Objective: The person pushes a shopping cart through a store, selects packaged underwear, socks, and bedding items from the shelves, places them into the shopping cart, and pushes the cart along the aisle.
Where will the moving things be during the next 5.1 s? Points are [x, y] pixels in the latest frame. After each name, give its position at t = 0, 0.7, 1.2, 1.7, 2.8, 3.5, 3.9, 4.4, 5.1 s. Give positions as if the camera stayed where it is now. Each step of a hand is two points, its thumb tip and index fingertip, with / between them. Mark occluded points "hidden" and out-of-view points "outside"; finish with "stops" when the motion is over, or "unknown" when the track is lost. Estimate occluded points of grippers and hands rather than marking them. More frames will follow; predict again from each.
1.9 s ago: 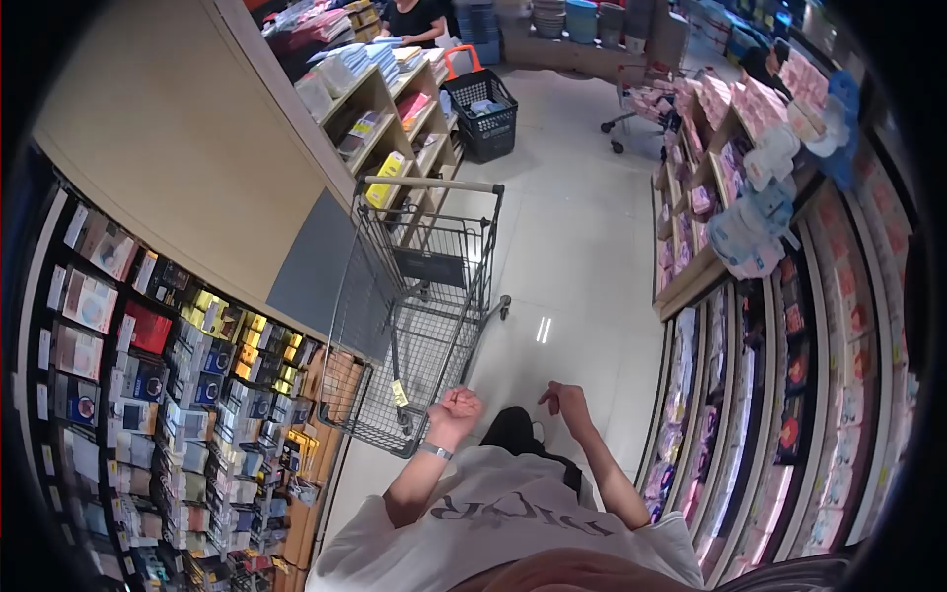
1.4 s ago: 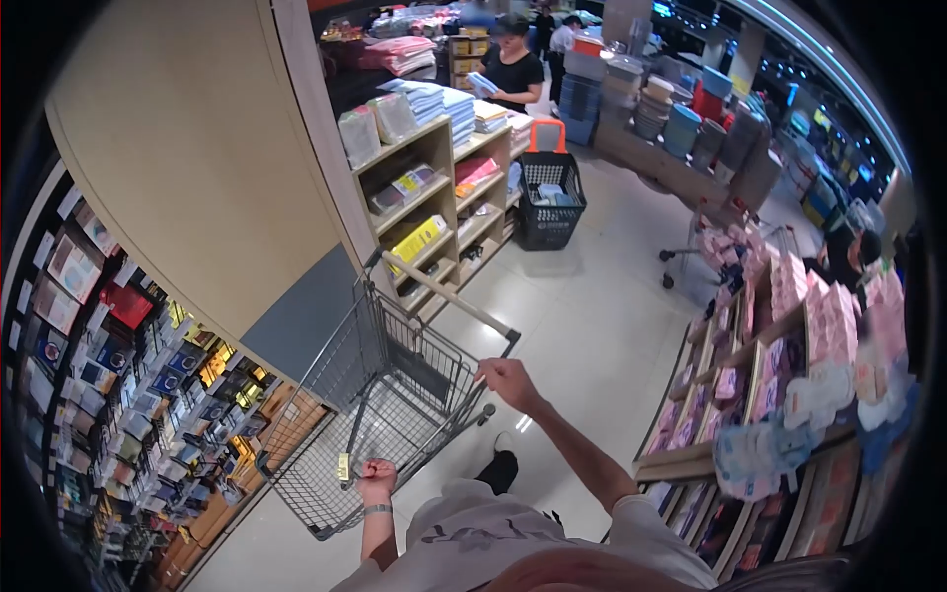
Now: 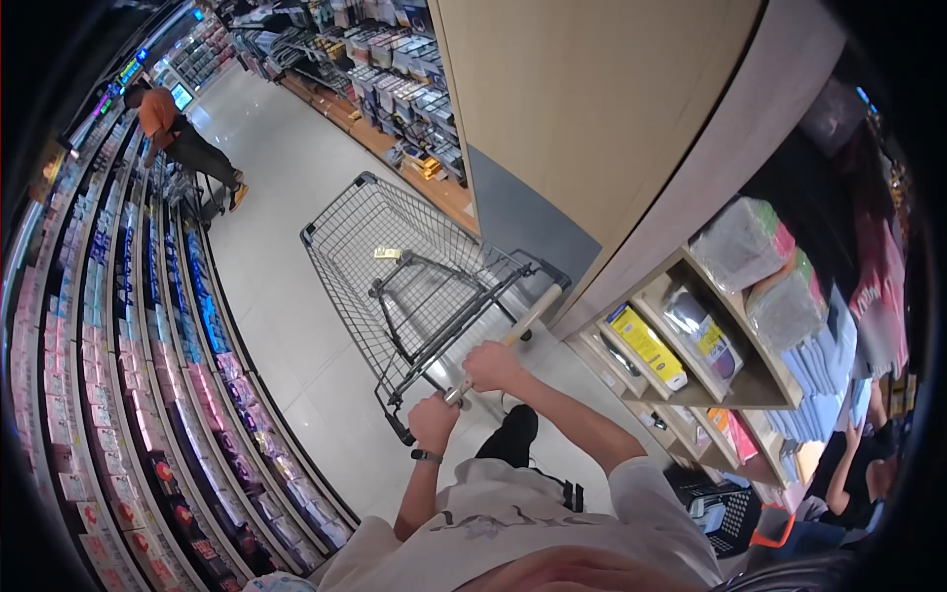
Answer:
metal wire shopping cart: [414, 289] [344, 179] [306, 135] [291, 105] [286, 86] [293, 79] [295, 80] [294, 82] [288, 85]
left hand: [452, 401]/[443, 403] [387, 244]/[382, 250] [335, 171]/[330, 180] [314, 151]/[307, 150] [290, 123]/[286, 125] stops
right hand: [474, 379]/[477, 373] [409, 222]/[410, 222] [347, 161]/[349, 160] [321, 131]/[322, 129] [297, 101]/[297, 96] [357, 9]/[355, 9] outside outside [401, 2]/outside

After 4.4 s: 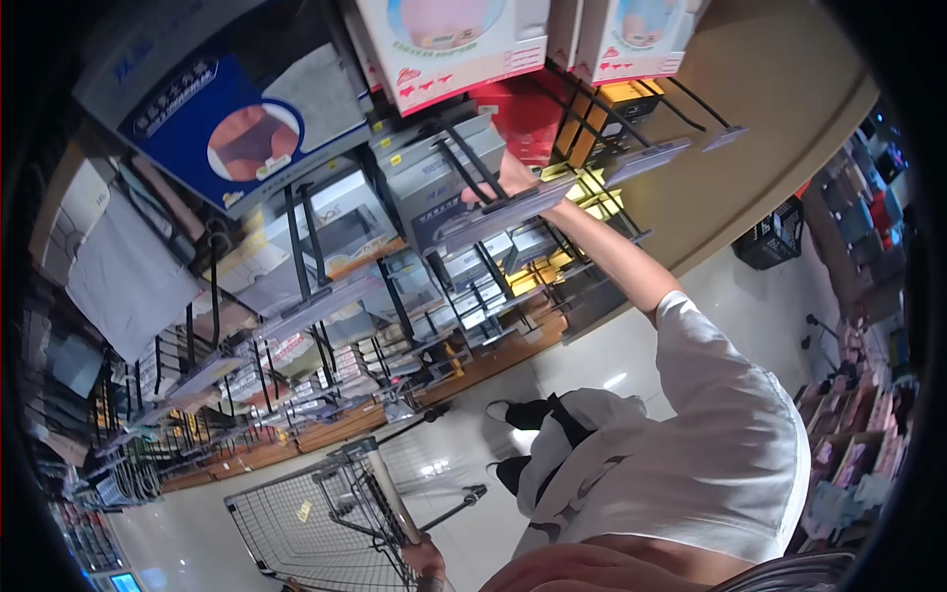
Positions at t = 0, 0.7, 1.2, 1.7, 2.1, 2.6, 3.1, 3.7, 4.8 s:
metal wire shopping cart: [323, 515] [332, 527] [327, 529] [324, 532] [323, 534] [326, 562] [323, 589] [315, 589] [315, 560]
white and orange underwear boxes: [340, 229] [340, 229] [332, 223] [332, 216] [340, 266] [385, 365] [356, 523] [364, 506] [348, 533]
left hand: [423, 535]/[419, 544] [433, 536]/[434, 543] [433, 536]/[434, 543] [432, 538]/[433, 545] [426, 535]/[423, 545] [415, 539]/[417, 543] [427, 539]/[428, 542] [458, 530]/[461, 536] [444, 532]/[444, 537]
right hand: [462, 197]/[461, 127] [468, 204]/[494, 152] [341, 277]/[368, 183] [327, 236]/[352, 172] [341, 285]/[350, 230] [400, 391]/[402, 333] [335, 519]/[337, 515] [348, 507]/[350, 500] [435, 454]/[422, 457]

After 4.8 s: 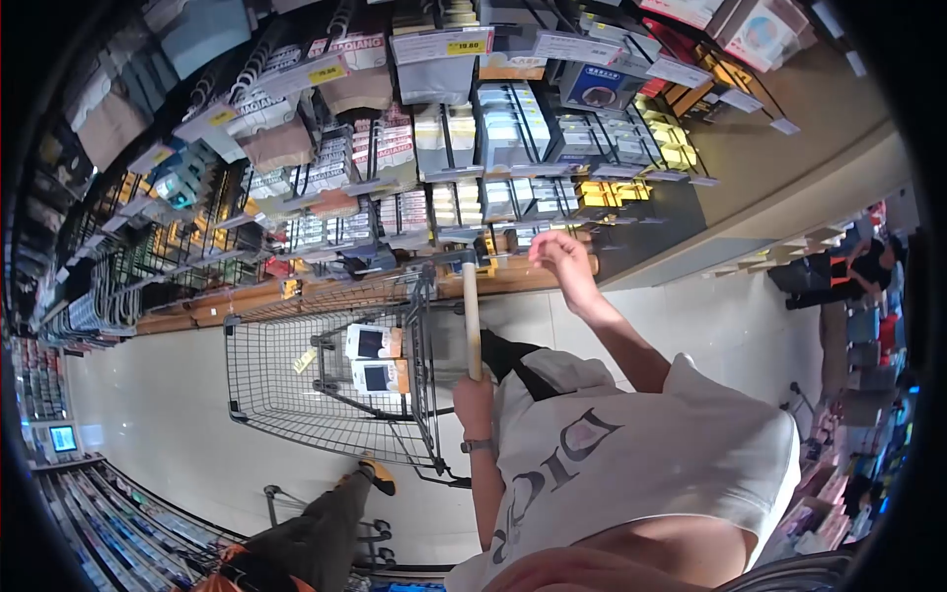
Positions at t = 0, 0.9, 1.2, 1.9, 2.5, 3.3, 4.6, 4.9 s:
metal wire shopping cart: [340, 370] [217, 349] stops
bunch of red-label underwear packs: [352, 71] [352, 71] [352, 71] [355, 62] [353, 134] [355, 238] [265, 258] [248, 290]
left hand: [484, 377]/[477, 387] [428, 216]/[419, 205] [359, 106]/[355, 90] [316, 53]/[328, 50] [304, 108]/[313, 104] [316, 221]/[333, 216] [254, 273]/[265, 266] [250, 303]/[259, 301]
right hand: [544, 247]/[533, 244] [454, 45]/[482, 28] [446, 62]/[471, 38] [353, 59]/[398, 43] [365, 89]/[373, 95] [393, 202]/[381, 216] [295, 227]/[299, 230] [263, 285]/[275, 255]

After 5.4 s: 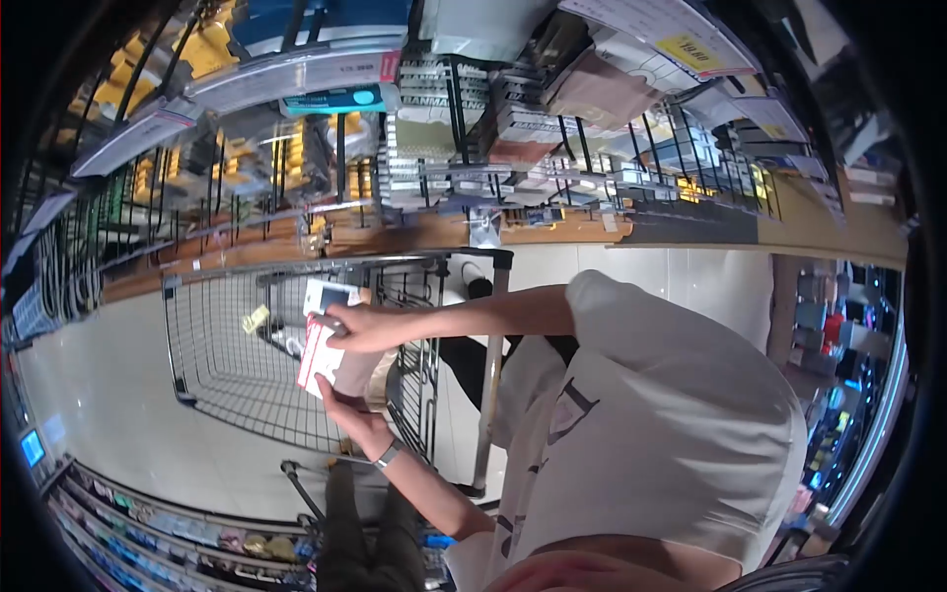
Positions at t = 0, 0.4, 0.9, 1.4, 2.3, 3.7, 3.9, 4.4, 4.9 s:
bunch of red-label underwear packs: [343, 360] [328, 345] [295, 355] [295, 355] [295, 355] [295, 355] [295, 355] [295, 355] hidden
bunch of blue-label underwear packs: [645, 37] [645, 37] [645, 37] [636, 41] [602, 119] [468, 287] [450, 293] [362, 344] [270, 357]
left hand: [317, 377]/[330, 360] [308, 377]/[301, 384] [522, 219]/[527, 210] [630, 40]/[589, 11] [692, 117]/[645, 62] [431, 265]/[457, 242] [480, 317]/[387, 281] [304, 355]/[294, 348] [255, 397]/[254, 392]
right hand: [332, 347]/[333, 322] [301, 335]/[295, 324] [696, 149]/[717, 134] [684, 87]/[714, 57] [730, 162]/[731, 85] [592, 217]/[556, 185] [522, 335]/[516, 195] [317, 330]/[321, 286] [256, 355]/[245, 330]

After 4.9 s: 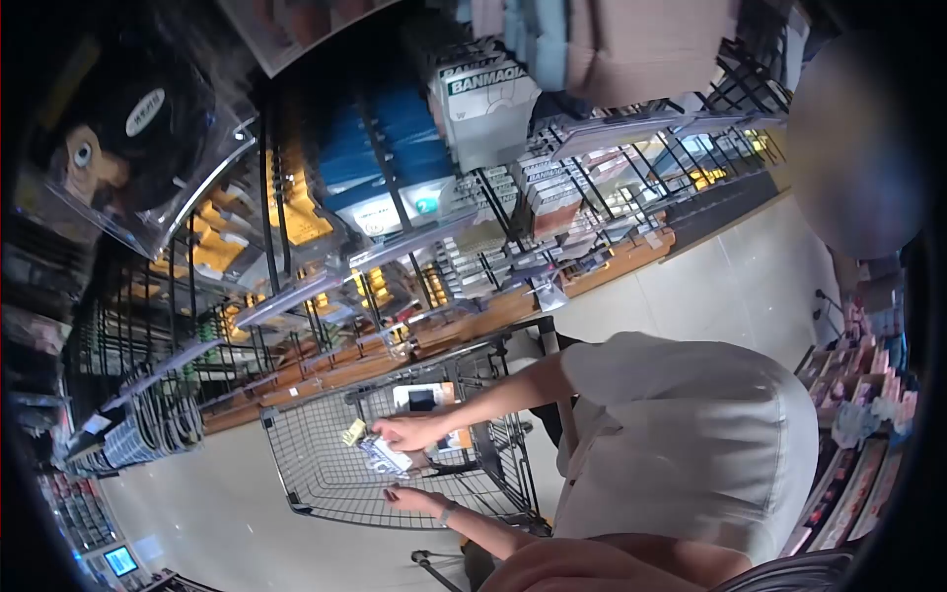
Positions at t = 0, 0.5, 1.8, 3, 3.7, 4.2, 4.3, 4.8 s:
bunch of blue-label underwear packs: [394, 453] [305, 448] stops
bunch of green-label underwear packs: [485, 107] hidden [486, 118] [601, 262] [391, 378] [358, 369] [351, 366] [288, 368]
left hand: [392, 486]/[389, 483] [532, 378]/[530, 361] [494, 98]/[461, 88] [586, 289]/[542, 230] [326, 371]/[352, 348] [330, 373]/[320, 353] [316, 375]/[305, 359] [268, 385]/[271, 368]
right hand: [390, 447]/[374, 430] [634, 230]/[624, 224] [546, 109]/[546, 94] [611, 283]/[637, 213] [441, 313]/[419, 324] [394, 345]/[378, 319] [390, 349]/[379, 325] [431, 303]/[400, 319]

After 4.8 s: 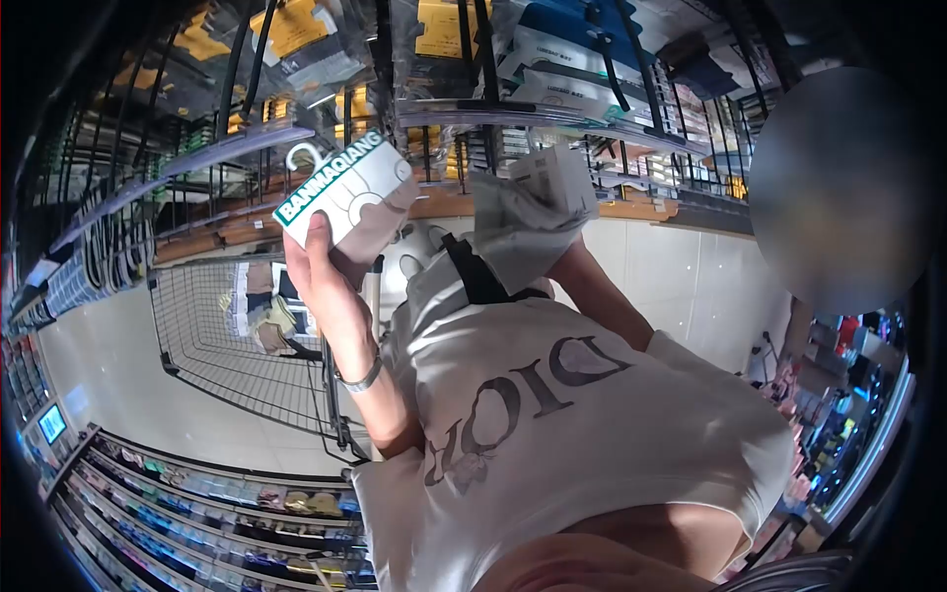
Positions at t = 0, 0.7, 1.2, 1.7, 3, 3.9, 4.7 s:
metal wire shopping cart: [252, 337] [252, 337] [252, 337] [252, 337] [254, 330] [217, 352] [167, 352]
bunch of green-label underwear packs: [352, 200] [293, 321] [228, 358] [209, 346] stops
left hand: [313, 217]/[315, 194] [300, 324]/[282, 323] [214, 369]/[228, 361] [239, 372]/[239, 365] [356, 319]/[359, 319] [251, 327]/[251, 330] [205, 318]/[186, 301]
right hand: [539, 181]/[488, 182] [307, 292]/[302, 250] [215, 339]/[227, 320] [261, 338]/[258, 334] [318, 317]/[323, 314] [226, 330]/[231, 323] [244, 258]/[242, 253]

